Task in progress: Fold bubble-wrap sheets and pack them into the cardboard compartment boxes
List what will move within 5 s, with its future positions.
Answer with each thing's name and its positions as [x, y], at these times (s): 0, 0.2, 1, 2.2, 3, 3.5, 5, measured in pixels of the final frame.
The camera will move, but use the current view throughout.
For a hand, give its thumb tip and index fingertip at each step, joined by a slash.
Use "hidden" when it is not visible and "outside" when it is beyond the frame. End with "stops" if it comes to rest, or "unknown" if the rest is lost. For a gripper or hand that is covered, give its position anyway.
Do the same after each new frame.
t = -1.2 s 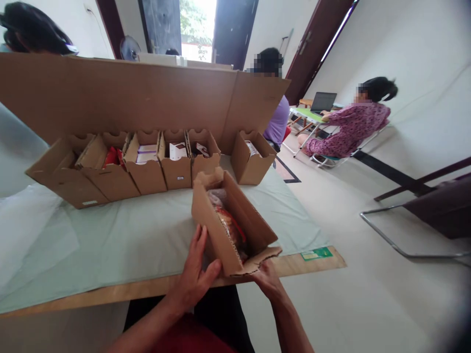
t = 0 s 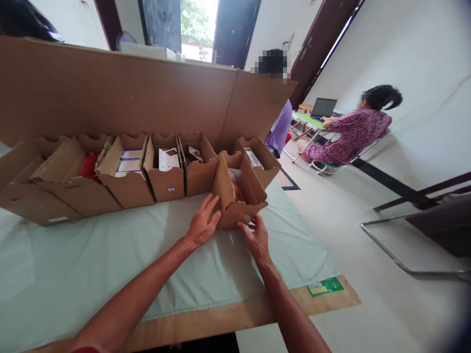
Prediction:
cardboard compartment box with orange snack packet: [237, 191] [236, 190] [230, 172] [222, 165] stops
cardboard compartment box with dark red and white packet: [199, 164] [199, 164] [200, 173] [241, 236] [162, 234] [162, 218] [162, 218]
left hand: [217, 208]/[216, 194] [203, 180]/[202, 161] [193, 181]/[196, 180] [178, 228]/[178, 208] [143, 276]/[125, 246] [131, 268]/[124, 240] outside
right hand: [238, 220]/[244, 211] [237, 218]/[243, 209] [227, 196]/[228, 194] [300, 277]/[312, 250] [203, 254]/[206, 233] [201, 237]/[214, 219] [198, 320]/[167, 311]

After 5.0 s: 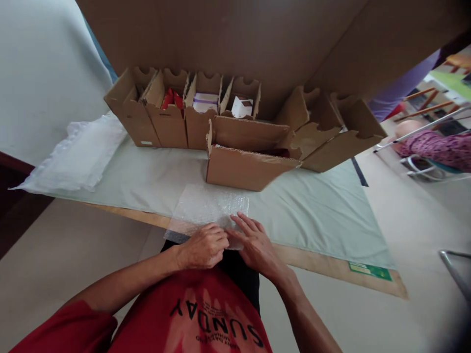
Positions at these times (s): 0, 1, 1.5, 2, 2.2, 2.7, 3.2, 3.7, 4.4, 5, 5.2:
clear bubble-wrap sheet: [209, 215] [221, 209] [218, 209] [218, 210] [217, 206] [220, 208] [220, 209] [217, 215] [197, 241] [207, 229] [207, 219]
left hand: [221, 250]/[224, 252] [191, 204]/[192, 205] [189, 204]/[188, 192] [225, 227]/[231, 215] [223, 228]/[230, 216] [197, 219]/[203, 209] [205, 220]/[209, 210] [203, 220]/[215, 218] [189, 237]/[197, 233] [193, 241]/[200, 232] [192, 233]/[198, 232]
right hand: [246, 243]/[224, 228] [249, 214]/[250, 216] [247, 213]/[250, 210] [254, 216]/[255, 208] [232, 216]/[224, 204] [239, 231]/[235, 217] [242, 228]/[235, 222] [236, 241]/[230, 233] [214, 252]/[203, 248] [220, 242]/[212, 239] [217, 233]/[215, 237]

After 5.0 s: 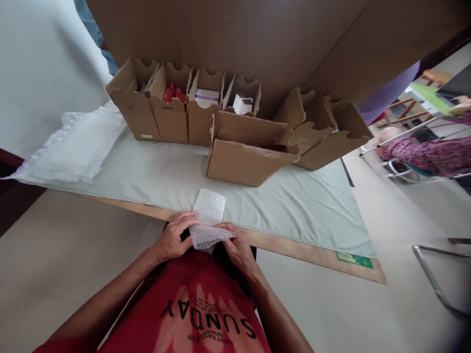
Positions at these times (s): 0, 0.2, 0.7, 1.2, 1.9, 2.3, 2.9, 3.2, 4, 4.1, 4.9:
clear bubble-wrap sheet: [208, 222] [208, 212] [208, 209] [208, 206] [207, 206] [207, 210] [204, 208] [203, 208] [237, 213] [259, 194] [253, 157]
left hand: [195, 233]/[201, 224] [195, 225]/[199, 225] [195, 211]/[197, 200] [193, 207]/[195, 197] [200, 221]/[202, 209] [196, 210]/[193, 215] [196, 206]/[196, 199] [196, 206]/[191, 210] [218, 205]/[219, 199] [226, 182]/[228, 170] [226, 165]/[235, 165]
right hand: [221, 233]/[213, 231] [218, 225]/[216, 229] [218, 215]/[219, 207] [217, 208]/[220, 198] [214, 220]/[209, 219] [217, 216]/[215, 207] [213, 213]/[208, 209] [212, 213]/[206, 210] [240, 213]/[238, 217] [264, 197]/[259, 201] [265, 154]/[266, 159]

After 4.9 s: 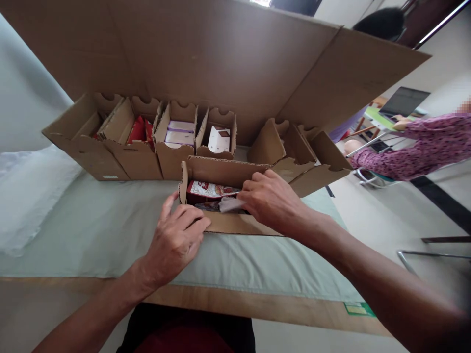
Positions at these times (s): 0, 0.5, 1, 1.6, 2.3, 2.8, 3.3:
cardboard compartment box with dark red and white packet: [227, 197] [227, 196] [227, 196] [227, 196] [227, 196] [226, 193] [225, 208]
left hand: [198, 224]/[209, 224] [197, 224]/[209, 223] [197, 224]/[209, 221] [178, 229]/[168, 204] [189, 217]/[170, 189] [175, 187]/[179, 178] unknown
right hand: [244, 200]/[247, 205] [245, 208]/[237, 207] [241, 201]/[238, 206] [311, 212]/[298, 209] [250, 226]/[244, 196] [282, 262]/[274, 257] [237, 249]/[243, 227]

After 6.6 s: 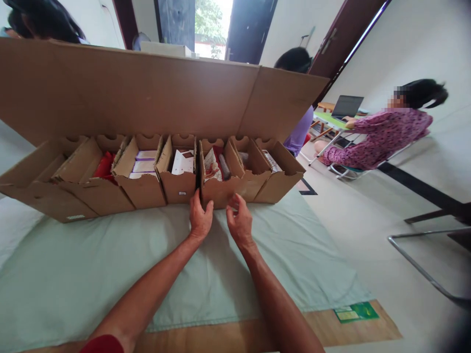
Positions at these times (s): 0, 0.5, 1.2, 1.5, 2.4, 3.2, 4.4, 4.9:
cardboard compartment box with dark red and white packet: [220, 174] [218, 169] [214, 158] stops
cardboard compartment box with white and brown carton: [180, 170] [180, 170] [180, 170] [172, 171] [219, 265] [200, 250] [209, 242] [200, 231]
left hand: [210, 202]/[200, 189] [213, 203]/[203, 190] [199, 233]/[198, 218] [192, 228]/[192, 213] [172, 269]/[170, 238] [167, 269]/[163, 250] [165, 269]/[160, 246] [168, 257]/[165, 236]
right hand: [228, 206]/[232, 192] [216, 216]/[220, 197] [191, 192]/[190, 172] [189, 180]/[184, 177] [258, 323]/[261, 283] [228, 254]/[218, 229] [297, 273]/[287, 256] [228, 264]/[229, 247]

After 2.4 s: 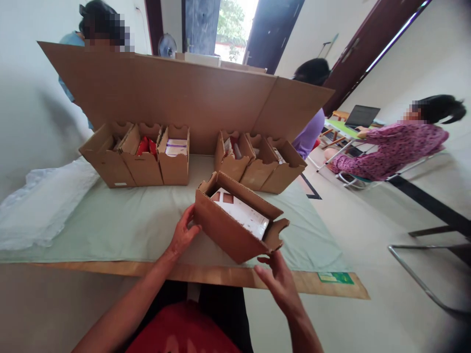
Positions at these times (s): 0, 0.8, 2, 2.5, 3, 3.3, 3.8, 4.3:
cardboard compartment box with white and brown carton: [237, 218] [225, 207] [227, 209] [220, 200] [227, 191] stops
left hand: [199, 225]/[196, 205] [192, 228]/[189, 215] [191, 226]/[187, 211] [195, 217]/[191, 204] [193, 222]/[185, 203] [165, 257]/[172, 239] [51, 241]/[50, 230] [44, 221]/[52, 220]
right hand: [261, 259]/[265, 239] [245, 209]/[238, 193] [291, 215]/[286, 209] [239, 227]/[240, 217] [237, 226]/[242, 213] [238, 226]/[246, 214] [237, 224]/[243, 218] [236, 225]/[243, 218]

